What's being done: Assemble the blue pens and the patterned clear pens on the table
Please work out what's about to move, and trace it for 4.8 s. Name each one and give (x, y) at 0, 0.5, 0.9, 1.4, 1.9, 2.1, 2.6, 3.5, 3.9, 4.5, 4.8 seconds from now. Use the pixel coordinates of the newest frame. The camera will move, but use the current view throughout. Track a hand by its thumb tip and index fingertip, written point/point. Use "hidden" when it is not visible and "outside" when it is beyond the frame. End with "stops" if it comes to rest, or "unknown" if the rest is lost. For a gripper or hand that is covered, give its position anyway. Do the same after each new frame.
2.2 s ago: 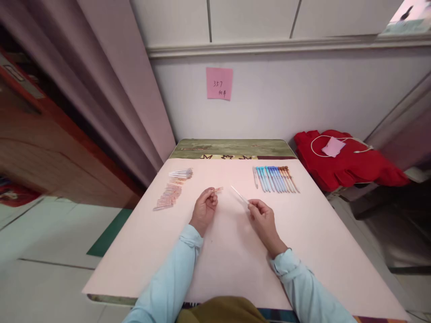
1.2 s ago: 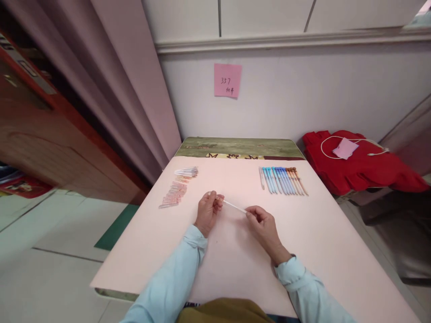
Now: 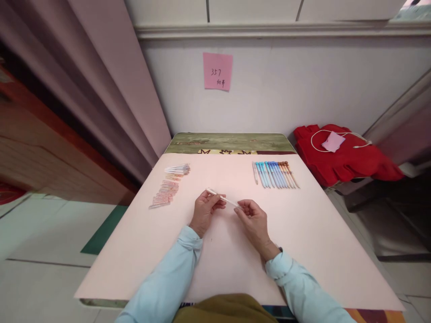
left hand: (219, 195)/(220, 195) (219, 195)/(218, 195) (219, 195)/(218, 194) (219, 195)/(219, 195) (220, 196)/(220, 196) (222, 197)/(222, 197) (222, 199)/(225, 199) stops
right hand: (237, 208)/(239, 205) (238, 207)/(238, 203) (239, 207)/(236, 208) (235, 210)/(238, 204) (233, 211)/(235, 210) (234, 211)/(237, 209) (235, 210)/(234, 210) (235, 210)/(233, 218) stops

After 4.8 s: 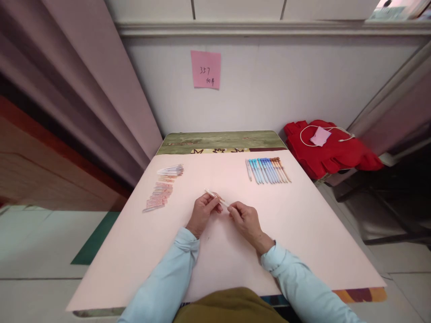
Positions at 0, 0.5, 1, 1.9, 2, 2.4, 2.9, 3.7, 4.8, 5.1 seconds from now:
white pen refill with patterned end: (222, 203) (222, 203) (223, 202) (246, 167) (247, 165) (246, 165) (260, 193) (299, 194) (298, 203) (298, 203)
assembled patterned clear pen: (249, 170) (249, 170) (249, 170) (249, 170) (249, 170) (239, 162) (255, 191) (296, 193) (293, 204) (293, 204)
left hand: (220, 198)/(221, 200) (219, 198)/(220, 200) (224, 200)/(221, 202) (222, 199)/(221, 202) (223, 199)/(221, 202) (222, 199)/(222, 203) (223, 199)/(222, 202) (226, 199)/(223, 201) (145, 217)/(146, 212) (148, 218)/(148, 215)
right hand: (230, 208)/(229, 213) (227, 209)/(230, 212) (230, 209)/(229, 208) (248, 172)/(249, 173) (247, 172)/(248, 171) (246, 173)/(248, 170) (264, 204)/(266, 201) (301, 203)/(308, 201) (195, 190)/(193, 192) (179, 176)/(179, 175)

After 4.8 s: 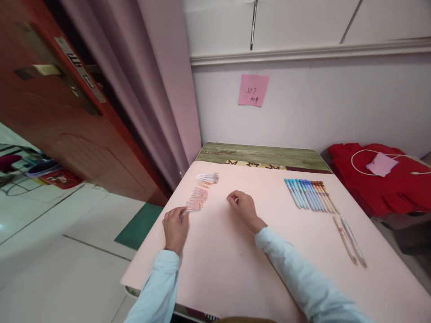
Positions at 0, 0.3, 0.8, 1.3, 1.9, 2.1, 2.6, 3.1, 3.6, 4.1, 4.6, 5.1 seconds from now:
patterned clear pen barrel: (191, 210) (191, 213) (191, 215) (204, 201) (231, 196) (232, 196) (228, 195) (233, 195) (233, 195) (234, 196) stops
white pen refill with patterned end: hidden hidden (209, 181) (228, 184) (253, 202) (251, 204) (246, 205) stops
left hand: (186, 213)/(187, 209) (189, 215)/(188, 212) (191, 215)/(192, 214) (206, 203)/(203, 202) (230, 192)/(231, 194) (231, 191)/(232, 195) (233, 194)/(231, 197) (240, 199)/(238, 197) (240, 198)/(239, 198) (242, 200)/(242, 200) stops
right hand: (231, 198)/(229, 200) (217, 182)/(216, 181) (216, 184)/(214, 183) (237, 192)/(235, 190) (265, 210)/(261, 209) (263, 213)/(261, 211) (258, 214)/(257, 211) (255, 214)/(257, 213) (257, 212)/(259, 205) (258, 213)/(259, 212) (255, 214)/(257, 214) (260, 212)/(255, 224)

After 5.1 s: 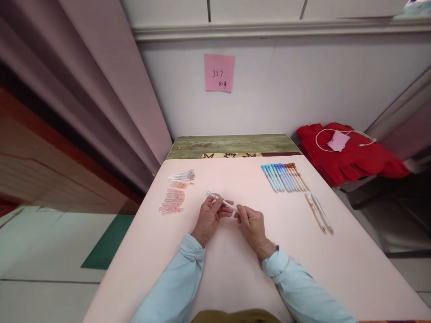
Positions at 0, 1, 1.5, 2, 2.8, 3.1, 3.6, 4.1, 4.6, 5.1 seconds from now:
right hand: (239, 207)/(236, 220) (235, 211)/(237, 203) (237, 209)/(237, 213) (233, 212)/(234, 205) (232, 213)/(231, 211) (231, 212)/(229, 222) (234, 207)/(226, 216) (232, 217)/(224, 227) (227, 217)/(229, 219) (235, 208)/(230, 222)

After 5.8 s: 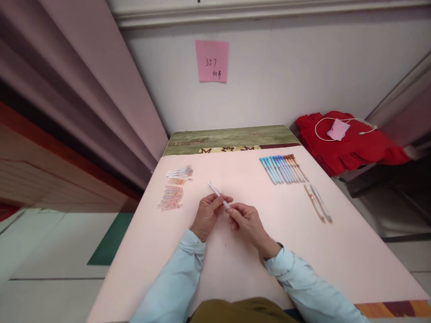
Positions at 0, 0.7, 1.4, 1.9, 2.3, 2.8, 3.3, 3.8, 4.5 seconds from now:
white pen refill with patterned end: (223, 201) (223, 201) (227, 201) (311, 200) (312, 193) (312, 196) (309, 196) (313, 206) (313, 206)
left hand: (223, 197)/(225, 199) (222, 196)/(222, 198) (227, 198)/(228, 197) (232, 198)/(231, 196) (232, 199)/(230, 196) (230, 199)/(230, 196) (230, 199)/(231, 197) (226, 202)/(227, 202) (158, 212)/(160, 210)
right hand: (228, 208)/(227, 214) (226, 210)/(225, 208) (231, 208)/(231, 208) (319, 215)/(320, 216) (320, 210)/(323, 212) (319, 207)/(333, 203) (319, 207)/(326, 204) (270, 207)/(271, 204) (188, 184)/(188, 183)

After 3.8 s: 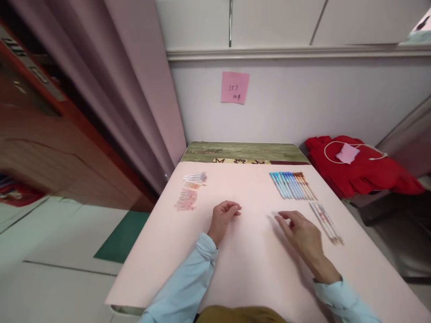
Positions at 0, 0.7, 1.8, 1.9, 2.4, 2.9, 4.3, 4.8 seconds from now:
patterned clear pen barrel: hidden (183, 210) (185, 210) (186, 211) (205, 206) (229, 189) (234, 191) (235, 191)
white pen refill with patterned end: hidden (196, 183) (248, 199) (249, 199) (257, 192) (257, 195) (250, 199) (250, 200)
left hand: (238, 207)/(239, 208) (176, 209)/(178, 207) (182, 215)/(183, 209) (183, 215)/(183, 210) (203, 209)/(202, 208) (228, 188)/(228, 188) (236, 192)/(234, 192) (236, 192)/(234, 193)
right hand: (279, 217)/(280, 215) (203, 188)/(202, 187) (251, 212)/(248, 210) (254, 212)/(250, 210) (261, 204)/(255, 202) (266, 202)/(264, 200) (260, 206)/(260, 203) (259, 206)/(259, 203)

